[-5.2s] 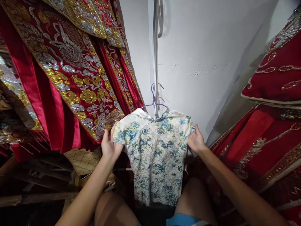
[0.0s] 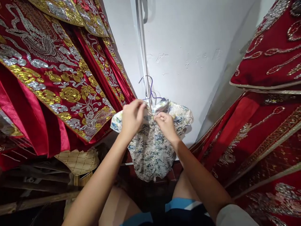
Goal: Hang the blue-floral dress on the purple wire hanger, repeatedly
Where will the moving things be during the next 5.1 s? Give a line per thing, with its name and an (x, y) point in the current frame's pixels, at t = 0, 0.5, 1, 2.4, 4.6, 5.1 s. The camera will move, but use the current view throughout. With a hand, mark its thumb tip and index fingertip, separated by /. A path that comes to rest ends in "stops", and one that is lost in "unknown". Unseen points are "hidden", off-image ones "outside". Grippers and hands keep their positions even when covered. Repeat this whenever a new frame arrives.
white dress with blue floral print: (152, 141) (158, 134) (166, 171) (147, 146) hidden hidden
purple wire hanger: (151, 107) (149, 108) (147, 108) (158, 110) hidden hidden
left hand: (143, 105)/(145, 105) (126, 130)/(126, 132) (164, 137)/(167, 139) (132, 111)/(135, 106) unknown
right hand: (156, 118)/(158, 122) (165, 141)/(165, 146) unknown

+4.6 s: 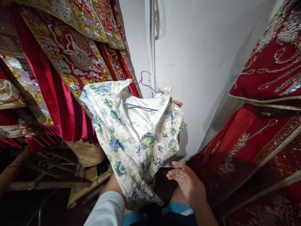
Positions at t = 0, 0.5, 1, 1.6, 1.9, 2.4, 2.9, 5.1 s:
white dress with blue floral print: hidden hidden (149, 151) (145, 144) (146, 144) (155, 140) (156, 136) (161, 172)
right hand: (187, 168)/(174, 164) (178, 166)/(166, 167) (163, 162)/(161, 168) (155, 163)/(159, 173) (155, 164)/(155, 174) (154, 144)/(154, 153) (154, 112)/(152, 117) (168, 153)/(164, 161)

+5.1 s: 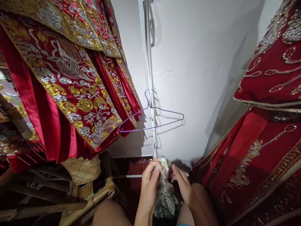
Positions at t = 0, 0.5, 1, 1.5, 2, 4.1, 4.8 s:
white dress with blue floral print: (166, 191) (163, 180) (164, 194) (149, 165) (152, 154) (153, 161) (126, 202)
purple wire hanger: (150, 117) (150, 117) (150, 117) (150, 117) (154, 121) (151, 119) (138, 144)
left hand: (158, 166)/(162, 172) (187, 193)/(194, 195) (155, 182)/(153, 193) (123, 153)/(123, 157) (125, 126)/(128, 126) (109, 126)/(117, 121) unknown
right hand: (172, 166)/(168, 176) (181, 166)/(176, 177) (161, 177)/(161, 177) (166, 128)/(163, 128) (170, 132)/(172, 136) (187, 122)/(179, 123) outside/(135, 189)

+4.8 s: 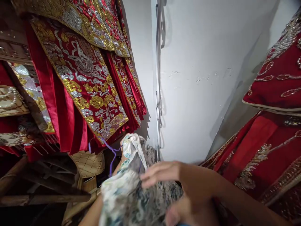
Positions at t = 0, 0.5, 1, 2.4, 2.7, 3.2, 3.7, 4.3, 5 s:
white dress with blue floral print: (136, 191) (126, 191) (154, 150) (156, 156) (161, 151) stops
purple wire hanger: (146, 139) (134, 162) (158, 108) (159, 123) stops
right hand: (168, 220)/(144, 181) (170, 158)/(170, 145) (183, 125)/(191, 119) (166, 170)/(168, 181) (166, 173)/(166, 185) (167, 169)/(166, 181) (171, 168)/(170, 181) (170, 167)/(170, 179) (168, 156)/(174, 167)

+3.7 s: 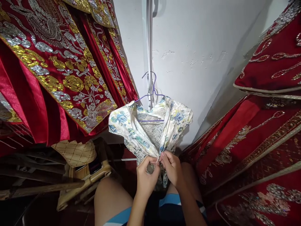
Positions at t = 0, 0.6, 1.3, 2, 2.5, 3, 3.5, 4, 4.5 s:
white dress with blue floral print: (152, 137) (152, 137) (152, 138) (150, 137) (151, 138) (150, 137) (155, 138) (151, 130) (156, 150)
purple wire hanger: (150, 108) (150, 108) (150, 108) (150, 108) (150, 108) (150, 108) (150, 108) (148, 103) (140, 105)
left hand: (156, 162)/(158, 164) (155, 164)/(156, 166) (152, 164)/(154, 166) (154, 162)/(154, 166) (156, 165)/(156, 169) (155, 160)/(156, 163) (157, 108)/(158, 106) unknown
right hand: (161, 153)/(161, 163) (161, 151)/(160, 162) (159, 142)/(164, 151) (154, 106)/(161, 114) (159, 100)/(161, 110) (161, 100)/(160, 110) (162, 106)/(160, 113) (161, 135)/(161, 142) (174, 147)/(173, 155)

